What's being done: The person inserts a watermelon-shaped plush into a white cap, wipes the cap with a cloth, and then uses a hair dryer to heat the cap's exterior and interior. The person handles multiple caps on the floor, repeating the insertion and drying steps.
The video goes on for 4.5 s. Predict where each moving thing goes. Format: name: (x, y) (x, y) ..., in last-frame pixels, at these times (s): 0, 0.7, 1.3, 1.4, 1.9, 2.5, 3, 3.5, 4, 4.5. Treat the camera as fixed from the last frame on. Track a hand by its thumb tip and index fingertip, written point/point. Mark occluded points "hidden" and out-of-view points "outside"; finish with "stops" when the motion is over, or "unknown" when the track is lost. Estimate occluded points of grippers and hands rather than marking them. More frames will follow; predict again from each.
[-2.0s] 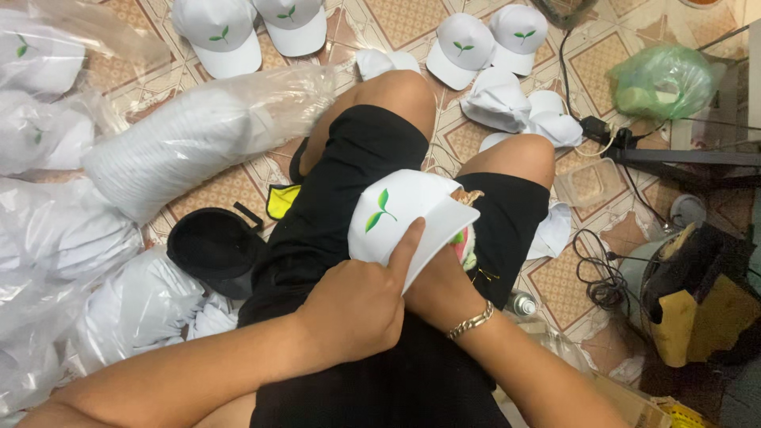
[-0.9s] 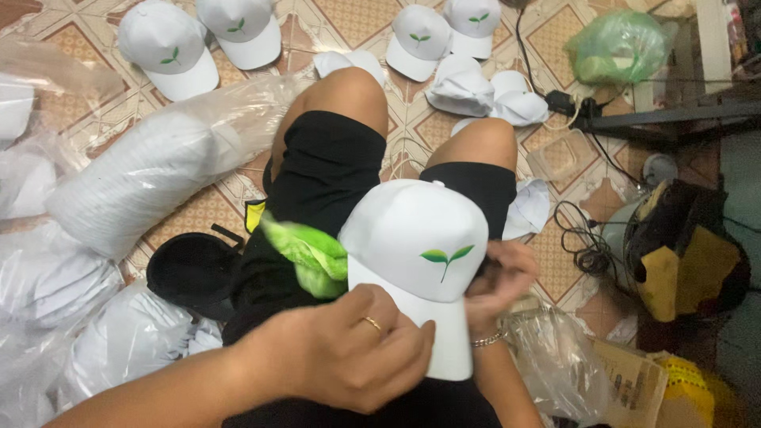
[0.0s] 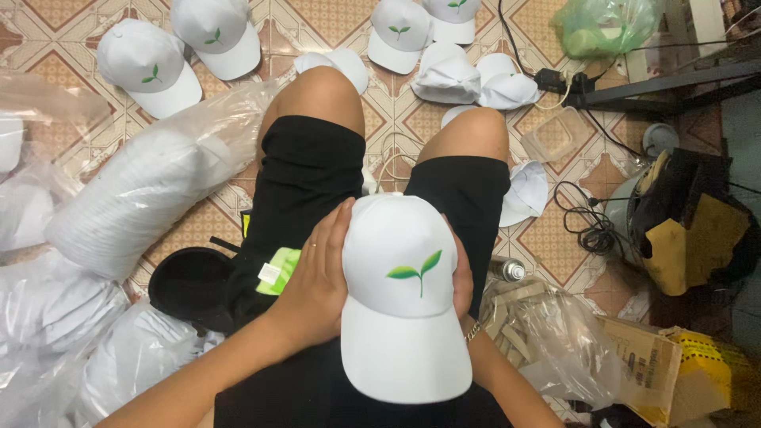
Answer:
white cap with green sprout logo: (402, 285) (391, 201) (395, 208) (392, 195) (384, 204) (391, 185) (383, 199) (380, 281) (381, 232) (382, 206)
watermelon plush: hidden (371, 257) (373, 283) (372, 286) hidden hidden (355, 274) (366, 283) (377, 293) (397, 282)
light green cloth: (278, 271) (323, 293) (359, 272) (374, 260) (412, 240) (373, 234) hidden hidden hidden (388, 271)
left hand: (376, 287)/(338, 206) (313, 284)/(296, 211) (356, 241)/(345, 231) (361, 238)/(345, 232) (348, 257)/(333, 252) (348, 228)/(330, 220) (333, 254)/(333, 241) (321, 286)/(308, 278) (352, 242)/(322, 182) (381, 249)/(400, 206)
right hand: (387, 286)/(404, 227) (357, 304)/(384, 281) (387, 247)/(395, 252) (379, 248)/(378, 252) (349, 274)/(352, 257) (359, 252)/(358, 244) (341, 238)/(349, 214) (420, 262)/(446, 210) (419, 246)/(446, 207) (395, 250)/(428, 187)

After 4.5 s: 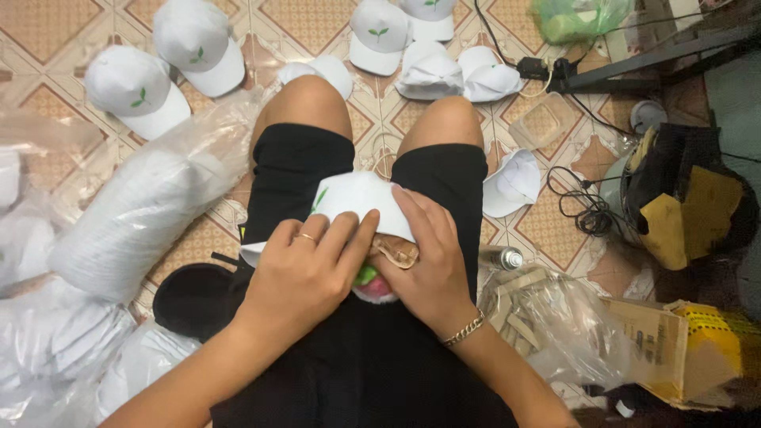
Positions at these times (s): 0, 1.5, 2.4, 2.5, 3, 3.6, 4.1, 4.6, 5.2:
white cap with green sprout logo: (353, 212) (355, 237) (358, 229) (354, 228) (347, 237) (378, 279) (364, 269) (354, 181) (359, 172)
watermelon plush: (375, 285) (385, 292) (384, 290) (384, 288) hidden hidden hidden (350, 271) (334, 265)
light green cloth: (365, 275) hidden hidden hidden hidden hidden hidden (340, 222) (354, 214)
left hand: (356, 255)/(369, 210) (354, 277)/(340, 280) (359, 280)/(344, 277) (356, 282)/(343, 279) (357, 276)/(345, 284) (321, 292)/(302, 196) (335, 300)/(290, 194) (318, 249)/(294, 226) (328, 198)/(306, 216)
right hand: (373, 253)/(396, 189) (401, 246)/(428, 185) (393, 254)/(426, 225) (392, 249)/(414, 210) (395, 231)/(406, 227) (400, 222)/(407, 205) (393, 246)/(396, 221) (364, 259)/(361, 236) (316, 290)/(315, 220)

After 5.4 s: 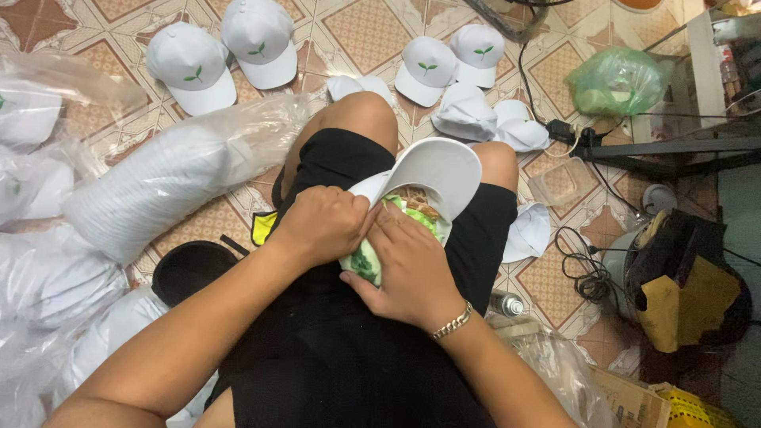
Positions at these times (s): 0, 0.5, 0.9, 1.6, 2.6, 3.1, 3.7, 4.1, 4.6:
white cap with green sprout logo: (419, 178) (405, 274) (391, 277) (399, 273) (430, 177) (427, 182) (421, 218) (412, 272) (414, 279)
watermelon plush: (367, 259) hidden hidden hidden (401, 260) (402, 261) (407, 277) hidden hidden
light green cloth: (411, 215) hidden hidden hidden (412, 211) (418, 220) (403, 249) hidden hidden
left hand: (378, 212)/(350, 220) (341, 263)/(330, 268) (371, 255)/(361, 191) (379, 266)/(388, 217) (397, 185)/(395, 188) (398, 192)/(393, 191) (393, 247)/(413, 227) (377, 312)/(393, 287) (368, 316)/(393, 297)
right hand: (345, 278)/(366, 215) (468, 309)/(517, 265) (415, 269)/(444, 217) (423, 278)/(449, 242) (418, 219)/(435, 210) (458, 241)/(466, 238) (443, 226)/(455, 221) (441, 273)/(469, 228) (433, 269)/(457, 227)

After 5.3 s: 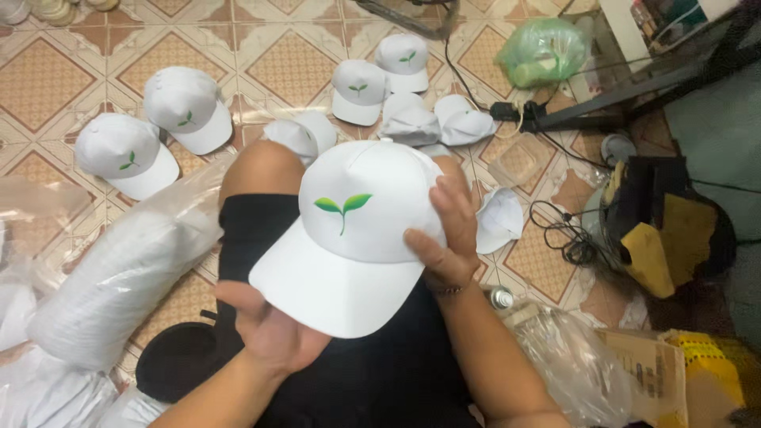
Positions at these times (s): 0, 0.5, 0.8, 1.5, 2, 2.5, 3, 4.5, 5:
white cap with green sprout logo: (360, 228) outside (275, 31) outside outside outside outside outside (316, 10)
white handheld dryer (steamer): (345, 210) (345, 210) (335, 209) (350, 166) (509, 13) (474, 18) (474, 23) (438, 45) (413, 65)
left hand: (241, 291)/(331, 234) (266, 67)/(268, 26) (289, 97)/(293, 87) (208, 54)/(218, 7) (265, 7)/outside (294, 37)/(302, 11) (290, 33)/outside (325, 72)/(335, 45) (326, 79)/(334, 47)
right hand: (398, 232)/(408, 224) (351, 150)/(363, 134) (325, 251)/(331, 241) (365, 179)/(365, 169) (469, 49)/(473, 43) (488, 34)/(435, 24) (469, 36)/(436, 24) (405, 63)/(417, 53) (393, 83)/(401, 74)

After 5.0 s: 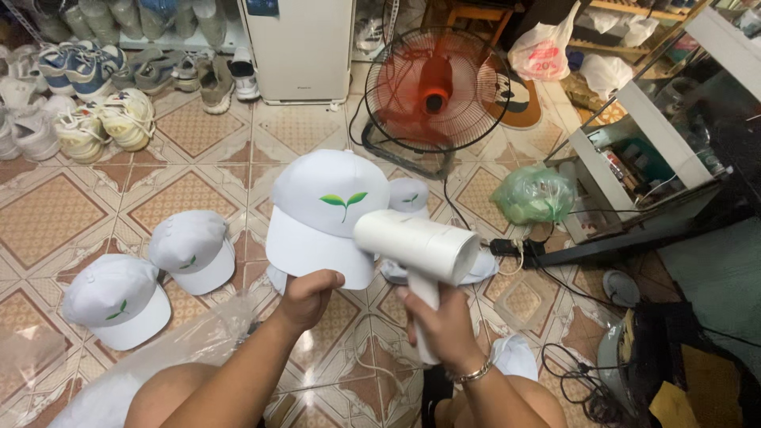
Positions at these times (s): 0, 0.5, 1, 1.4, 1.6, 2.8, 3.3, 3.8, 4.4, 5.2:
white cap with green sprout logo: (328, 218) (325, 216) (331, 220) (326, 216) (322, 215) (333, 231) (339, 240) (348, 234) (363, 234) (362, 236)
watermelon plush: hidden hidden hidden hidden hidden hidden hidden (306, 200) (322, 222) (327, 226)
white handheld dryer (steamer): (419, 256) (420, 257) (438, 242) (427, 250) (411, 259) (431, 257) (458, 252) (476, 236) (438, 249) (424, 266)
left hand: (335, 278)/(343, 247) (324, 283)/(337, 244) (330, 283)/(345, 259) (325, 281)/(339, 251) (323, 281)/(335, 245) (326, 294)/(331, 296) (316, 305)/(334, 293) (330, 307)/(349, 262) (353, 314)/(368, 264) (348, 300)/(362, 259)
right hand: (403, 289)/(409, 272) (406, 290)/(413, 276) (418, 276)/(425, 266) (409, 287)/(415, 274) (401, 293)/(405, 279) (424, 297)/(431, 278) (451, 290)/(458, 262) (461, 280)/(464, 261) (433, 288)/(439, 281) (427, 302)/(429, 275)

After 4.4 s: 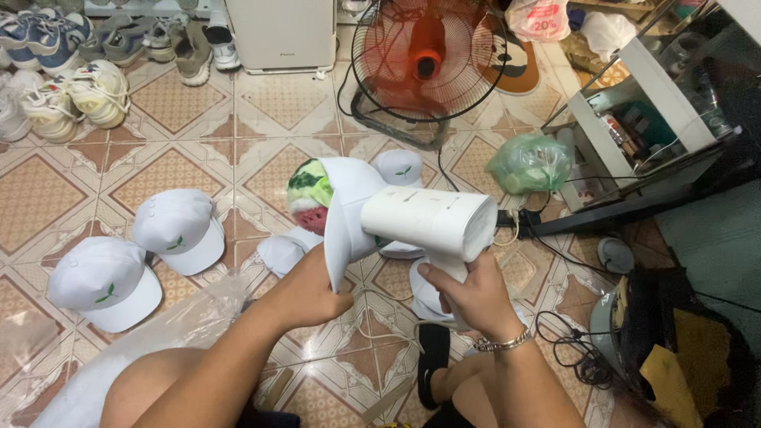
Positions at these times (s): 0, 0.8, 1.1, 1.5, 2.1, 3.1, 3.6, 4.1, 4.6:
white cap with green sprout logo: (352, 212) (352, 214) (350, 218) (347, 217) (351, 217) (347, 202) (334, 209) (324, 191) (329, 191)
watermelon plush: (309, 200) (314, 205) (315, 214) (310, 216) (306, 207) (294, 196) (287, 210) hidden hidden
light green cloth: (321, 190) (334, 188) (336, 196) (329, 198) (320, 188) (318, 193) hidden hidden hidden
white handheld dryer (steamer): (430, 226) (417, 244) (402, 267) (400, 268) (426, 224) (420, 221) (414, 222) (405, 230) (428, 220)
left hand: (343, 294)/(358, 243) (339, 281)/(352, 237) (341, 287)/(354, 261) (337, 282)/(359, 248) (340, 277)/(355, 235) (345, 274)/(340, 227) (363, 255)/(358, 233) (365, 256)/(354, 218) (359, 254)/(348, 215)
right hand: (426, 266)/(432, 258) (420, 281)/(421, 253) (430, 290)/(428, 276) (428, 289)/(426, 272) (422, 267)/(425, 248) (405, 256)/(411, 246) (393, 260)/(403, 251) (390, 262)/(396, 256) (402, 259)/(410, 246)

